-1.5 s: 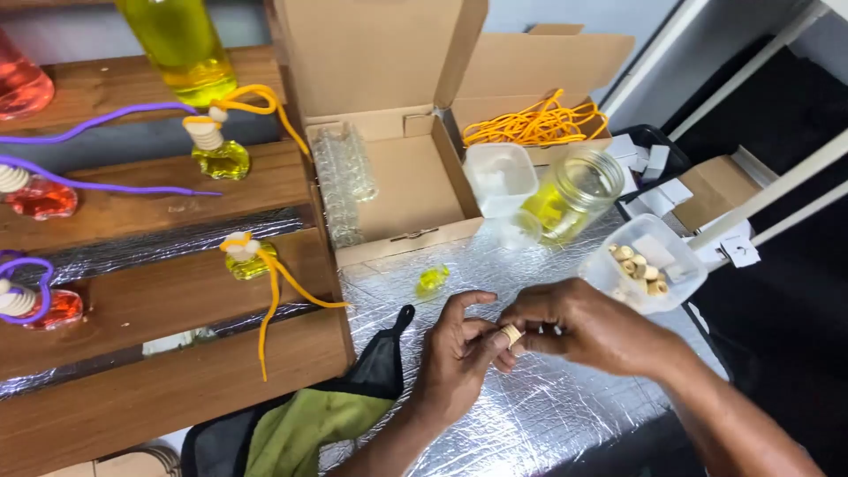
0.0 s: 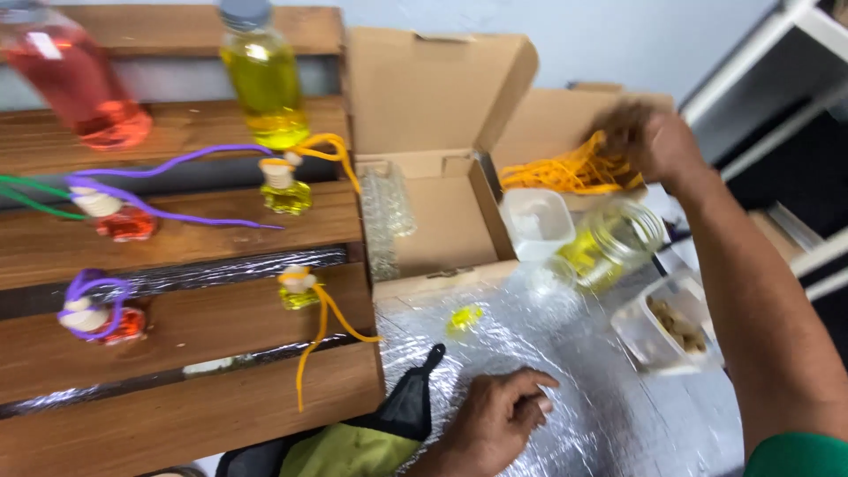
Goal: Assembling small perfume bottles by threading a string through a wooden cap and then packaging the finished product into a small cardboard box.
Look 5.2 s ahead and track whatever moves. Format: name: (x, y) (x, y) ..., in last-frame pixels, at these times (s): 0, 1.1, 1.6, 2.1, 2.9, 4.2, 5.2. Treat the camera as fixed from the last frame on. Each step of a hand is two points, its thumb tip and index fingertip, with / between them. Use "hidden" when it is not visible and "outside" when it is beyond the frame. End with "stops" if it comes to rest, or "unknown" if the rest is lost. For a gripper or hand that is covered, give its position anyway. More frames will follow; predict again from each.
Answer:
wooden bottle cap: hidden hidden (546, 385) (530, 380) (532, 385) (524, 377) (538, 381)
orange cord: hidden (729, 397) (594, 399) (586, 380) (581, 372) (574, 374) (577, 380)
left hand: (547, 403)/(558, 389) (545, 407)/(558, 391) (543, 383)/(561, 367) (532, 379)/(543, 371) (537, 389)/(545, 364) (532, 381)/(541, 363) (540, 389)/(548, 354)
right hand: (623, 145)/(611, 143) (697, 345)/(666, 314) (553, 405)/(539, 378) (629, 352)/(614, 327) (607, 442)/(584, 432) (563, 392)/(564, 395) (558, 392)/(554, 391)

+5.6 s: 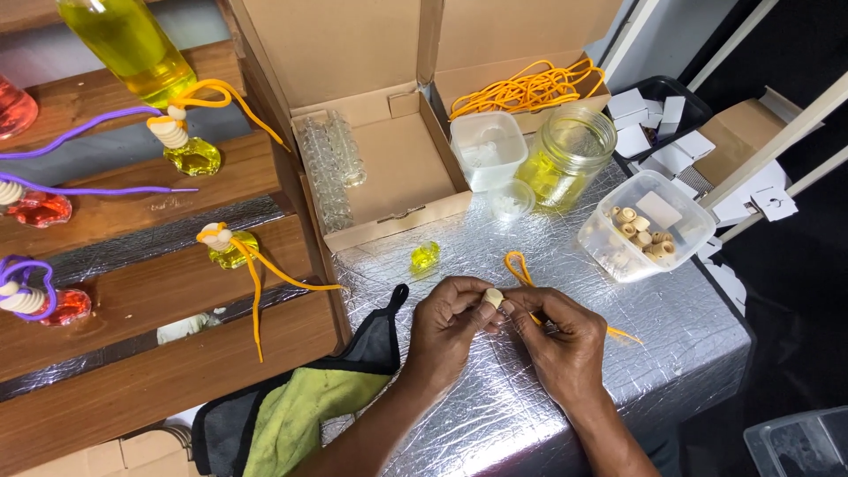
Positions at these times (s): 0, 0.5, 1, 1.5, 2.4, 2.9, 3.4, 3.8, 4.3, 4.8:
wooden bottle cap: (492, 298) (488, 297) (497, 304) (498, 310) (491, 306) (499, 309) (508, 308) (509, 304) (495, 303) (483, 297)
orange cord: (527, 285) (526, 283) (524, 278) (522, 280) (502, 289) (612, 325) (618, 324) (619, 328) (534, 312) (526, 312)
left hand: (496, 306)/(492, 292) (490, 307)/(485, 290) (501, 316)/(496, 298) (503, 324)/(499, 303) (494, 316)/(491, 298) (509, 326)/(497, 300) (496, 368)/(500, 326) (500, 310)/(502, 271) (493, 308)/(499, 279) (487, 307)/(487, 284)

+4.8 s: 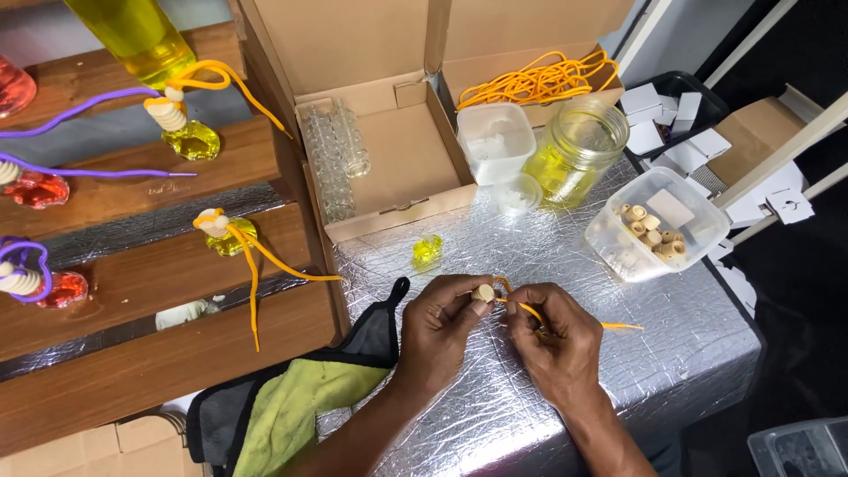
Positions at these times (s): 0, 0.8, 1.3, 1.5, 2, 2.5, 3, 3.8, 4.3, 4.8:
wooden bottle cap: (485, 294) (492, 296) (483, 292) (486, 294) (492, 301) (491, 299) (493, 302) (488, 305) (501, 306) (545, 287)
orange cord: (529, 310) (526, 312) (525, 311) (524, 310) (529, 315) (509, 350) (505, 356) (505, 379) (509, 377) (516, 291)
left hand: (489, 304)/(489, 280) (494, 309)/(491, 288) (486, 301)/(482, 283) (489, 305)/(484, 287) (495, 311)/(484, 281) (493, 313)/(487, 295) (488, 304)/(488, 302) (483, 304)/(483, 302) (479, 303)/(481, 305) (446, 291)/(453, 289)
right hand: (517, 305)/(513, 307) (507, 304)/(508, 307) (506, 306)/(503, 301) (503, 304)/(502, 304) (503, 311)/(499, 307) (500, 312)/(496, 294) (497, 313)/(495, 303) (498, 311)/(495, 296) (496, 316)/(499, 307) (534, 293)/(540, 279)

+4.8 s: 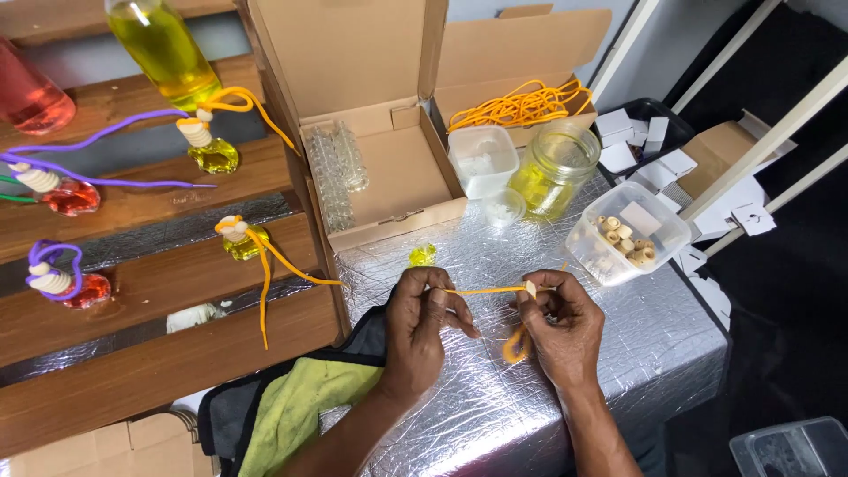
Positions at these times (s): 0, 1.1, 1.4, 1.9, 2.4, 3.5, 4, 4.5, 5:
wooden bottle cap: (530, 288) (546, 277) (530, 283) (461, 287) (469, 288) (369, 240) (415, 311) stops
orange cord: (504, 290) (518, 311) (511, 315) (480, 293) (471, 323) (445, 280) (429, 332) (502, 322) (510, 328)
left hand: (441, 289)/(448, 288) (458, 337)/(491, 344) (506, 356)/(496, 316) (469, 297)/(470, 276) (480, 300)/(472, 276) (384, 242)/(365, 222) (521, 349)/(519, 295) (483, 316)/(490, 312) (501, 331)/(502, 348)
right hand: (520, 293)/(526, 280) (541, 283)/(548, 271) (527, 293)/(530, 276) (498, 309)/(499, 298) (462, 347)/(458, 331) (503, 317)/(490, 320) (524, 339)/(518, 345) (523, 330)/(515, 322) (521, 321)/(519, 331)

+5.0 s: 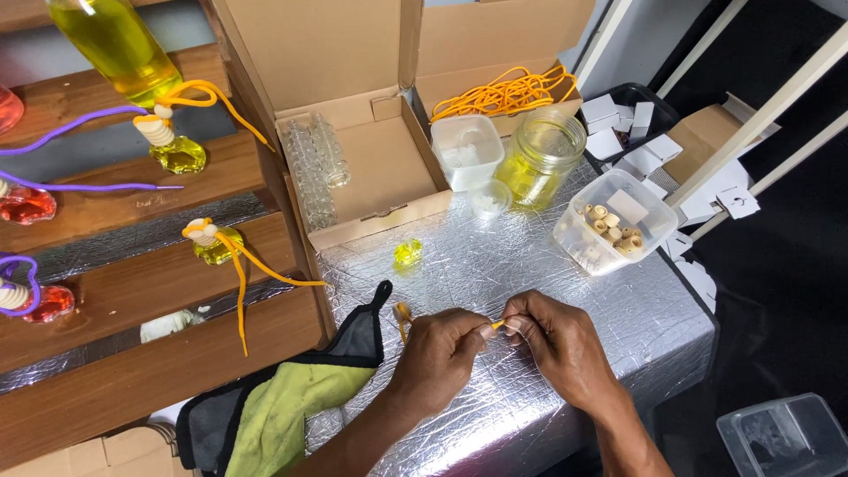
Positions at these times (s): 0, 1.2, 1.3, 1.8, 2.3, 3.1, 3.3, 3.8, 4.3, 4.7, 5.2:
wooden bottle cap: (403, 314) (403, 314) (403, 314) (403, 314) (403, 314) (403, 314) (403, 314) (403, 314) (403, 314) (416, 314) (432, 313)
orange cord: (497, 325) (469, 333) (468, 334) (464, 331) (458, 326) (470, 289) (476, 289) (480, 304) (464, 327) (463, 333) (464, 338)
small wooden bead: hidden hidden hidden hidden hidden (423, 279) (423, 279) (423, 279) (423, 279) (437, 277) (452, 274)
left hand: (488, 328)/(490, 345) (489, 327)/(491, 332) (489, 326)/(490, 331) (484, 322)/(487, 327) (477, 314)/(480, 325) (466, 303)/(476, 304) (468, 299)/(477, 326) (443, 289)/(454, 265) (394, 294)/(408, 270) (426, 295)/(429, 286) (427, 291)/(427, 291)
right hand: (508, 318)/(507, 327) (585, 224)/(572, 231) (580, 233)/(563, 228) (574, 253)/(564, 243) (610, 206)/(602, 193) (489, 293)/(476, 273) (474, 303)/(463, 289) (503, 256)/(497, 262) (491, 271)/(480, 269) (474, 280)/(463, 278) (466, 285)/(458, 277)

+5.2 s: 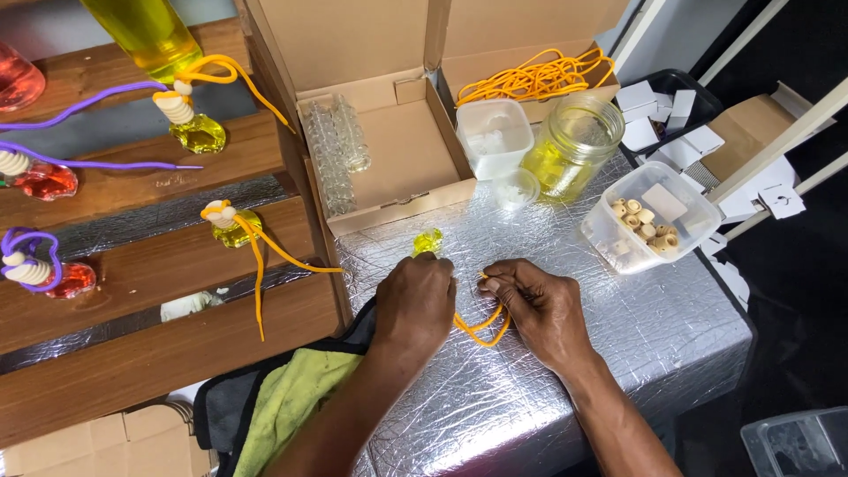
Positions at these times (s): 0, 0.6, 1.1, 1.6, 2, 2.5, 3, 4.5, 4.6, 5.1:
wooden bottle cap: (452, 306) (475, 308) (474, 311) (474, 310) (474, 310) (475, 315) hidden (522, 331) (521, 330) (523, 324)
orange cord: (484, 334) (500, 336) (499, 341) (499, 343) (498, 344) (499, 342) (499, 343) (470, 253) (476, 248) (532, 222)
small wooden bead: (480, 271) (498, 268) (500, 270) (499, 271) (502, 273) (508, 276) (522, 288) hidden hidden hidden
left hand: (446, 283)/(446, 283) (481, 277)/(480, 267) (483, 278)/(478, 269) (484, 279)/(477, 271) (484, 279)/(476, 272) (490, 292)/(485, 278) (478, 284)/(491, 286) (421, 191)/(435, 230) (428, 166)/(447, 202) (532, 124)/(538, 130)
right hand: (488, 279)/(480, 271) (502, 277)/(499, 283) (500, 282)/(497, 286) (499, 287)/(496, 290) (498, 287)/(494, 291) (493, 286)/(490, 276) (490, 297)/(485, 276) (504, 304)/(507, 301) (502, 304)/(503, 303) (510, 292)/(492, 291)

